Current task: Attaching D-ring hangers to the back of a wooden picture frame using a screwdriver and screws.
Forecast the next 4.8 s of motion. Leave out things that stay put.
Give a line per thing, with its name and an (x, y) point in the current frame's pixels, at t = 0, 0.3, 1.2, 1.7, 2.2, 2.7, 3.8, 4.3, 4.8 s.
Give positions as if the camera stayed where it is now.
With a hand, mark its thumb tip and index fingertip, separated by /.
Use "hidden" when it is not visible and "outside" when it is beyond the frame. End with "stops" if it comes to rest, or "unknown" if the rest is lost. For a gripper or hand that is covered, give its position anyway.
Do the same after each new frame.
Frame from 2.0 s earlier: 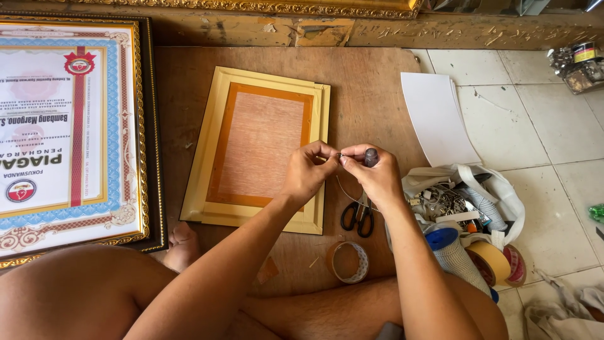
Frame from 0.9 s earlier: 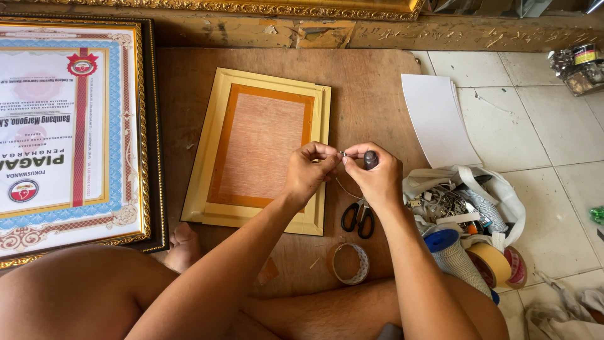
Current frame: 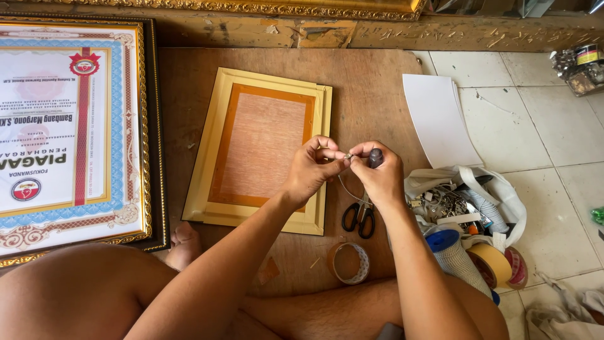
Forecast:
screwdriver with dark handle and red collar: (375, 159) (375, 159) (374, 159) (375, 158) (373, 158) (368, 159) (372, 163) (361, 153) (360, 154)
small metal D-ring hanger with screw: (347, 156) (348, 156) (347, 156) (347, 158) (344, 155) (341, 155) (330, 165) (322, 170) (323, 168)
left hand: (349, 161)/(337, 149) (347, 163)/(341, 154) (349, 165)/(345, 153) (353, 166)/(346, 159) (345, 161)/(342, 159) (340, 159)/(338, 160) (324, 170)/(324, 168) (316, 172)/(319, 166) (317, 171)/(321, 167)
right hand: (356, 161)/(354, 153) (355, 160)/(355, 151) (355, 158)/(353, 151) (354, 160)/(351, 154) (351, 160)/(351, 152) (348, 156)/(350, 152) (361, 150)/(359, 151) (369, 140)/(374, 134) (371, 140)/(374, 136)

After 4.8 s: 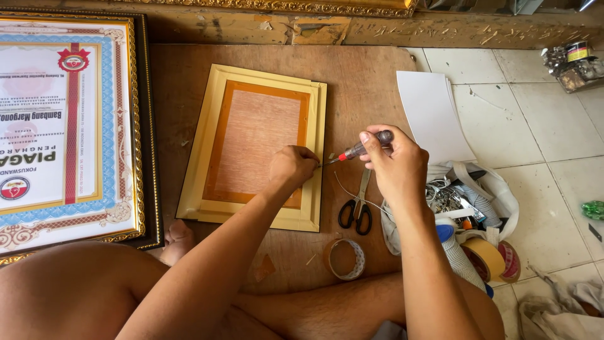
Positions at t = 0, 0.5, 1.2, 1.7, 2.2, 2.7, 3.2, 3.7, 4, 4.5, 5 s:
left hand: (313, 168)/(317, 164) (313, 169)/(317, 164) (313, 166)/(318, 164) (311, 162)/(313, 164) (309, 161)/(311, 168) (315, 161)/(309, 169) (313, 159)/(317, 164) (323, 158)/(318, 156) (320, 159)/(322, 160) (315, 167)/(316, 166) (316, 168)/(317, 167)
right hand: (366, 136)/(369, 132) (372, 133)/(374, 130) (372, 147)/(370, 136) (375, 151)/(372, 138) (369, 153)/(363, 136) (360, 156)/(358, 136) (367, 162)/(363, 147) (373, 167)/(369, 155) (370, 163)/(363, 150) (369, 164)/(363, 150) (363, 158)/(357, 145)

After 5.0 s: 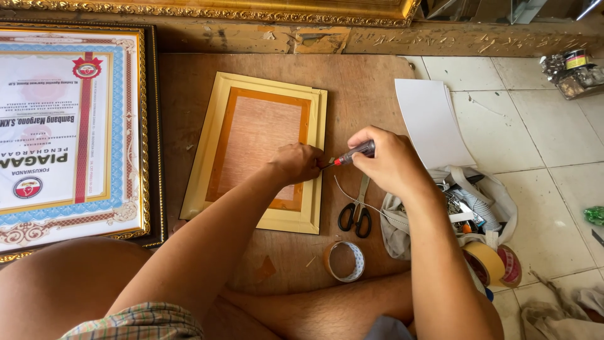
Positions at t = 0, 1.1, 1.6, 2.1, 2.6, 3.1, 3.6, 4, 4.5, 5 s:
screwdriver with dark handle and red collar: (348, 158) (345, 159) (345, 159) (341, 163) (338, 164) (338, 163) (344, 163) stops
left hand: (316, 171)/(317, 170) (318, 172)/(316, 169) (316, 173)/(315, 173) (317, 176)/(314, 171) (322, 178)/(314, 172) stops
right hand: (359, 158)/(353, 146) (360, 161)/(344, 156) (358, 159)/(345, 157) (339, 148)/(363, 158) (338, 152)/(348, 163) (338, 150)/(348, 158) (350, 147)/(360, 156) (351, 151)/(356, 166) stops

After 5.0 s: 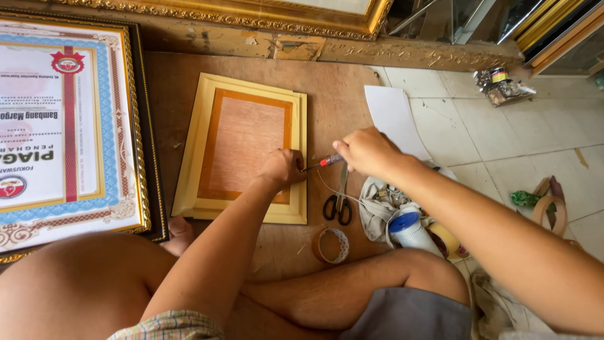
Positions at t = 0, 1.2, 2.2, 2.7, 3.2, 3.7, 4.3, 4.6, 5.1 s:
right hand: (338, 150)/(345, 163) (340, 149)/(338, 148) (337, 148)/(341, 152) (338, 140)/(340, 142) (335, 138)/(345, 153) (338, 148)/(326, 144) (336, 151)/(327, 148) (357, 154)/(329, 135) (330, 153)/(331, 131)

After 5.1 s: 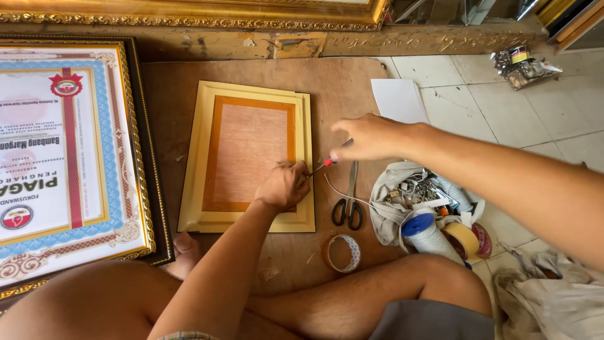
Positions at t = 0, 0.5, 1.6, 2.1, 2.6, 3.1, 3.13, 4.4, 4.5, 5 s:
right hand: (332, 156)/(333, 133) (334, 153)/(333, 154) (335, 151)/(333, 152) (347, 159)/(337, 158) (350, 149)/(337, 159) (342, 149)/(336, 154) (340, 153)/(334, 157) (344, 153)/(333, 163) (334, 163)/(330, 167) (339, 145)/(327, 163)

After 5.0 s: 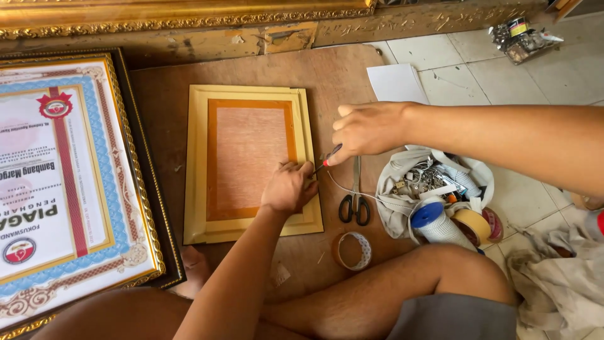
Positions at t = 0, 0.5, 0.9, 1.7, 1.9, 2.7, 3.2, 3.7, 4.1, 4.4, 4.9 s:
screwdriver with dark handle and red collar: (332, 155) (343, 159) (335, 152) (331, 154) (332, 153) (335, 164) (395, 157) (354, 169) (338, 178) (344, 184) (361, 183)
small cream wooden picture frame: (251, 159) (251, 159) (251, 159) (251, 159) (251, 159) (251, 159) (251, 159) (251, 159) (254, 146) (268, 154) (291, 165)
small metal D-ring hanger with screw: (314, 173) (312, 175) (313, 175) (313, 174) (310, 175) hidden hidden (326, 165) stops
left hand: (319, 183)/(306, 175) (317, 182)/(304, 175) (318, 182)/(307, 176) (318, 184)/(305, 177) (314, 183)/(302, 176) (309, 176)/(305, 178) (309, 175)/(306, 179) (289, 164)/(283, 155) (224, 167)/(185, 168) (229, 182)/(207, 179) (287, 202)/(272, 168)
right hand: (343, 142)/(332, 161) (354, 169)/(343, 139) (344, 155)/(332, 154) (333, 148)/(323, 148) (336, 163)/(327, 130) (334, 150)/(332, 152) (404, 158)/(396, 165) (354, 175)/(348, 172) (345, 190)/(347, 177) (347, 210)/(344, 189) (410, 189)/(407, 180)

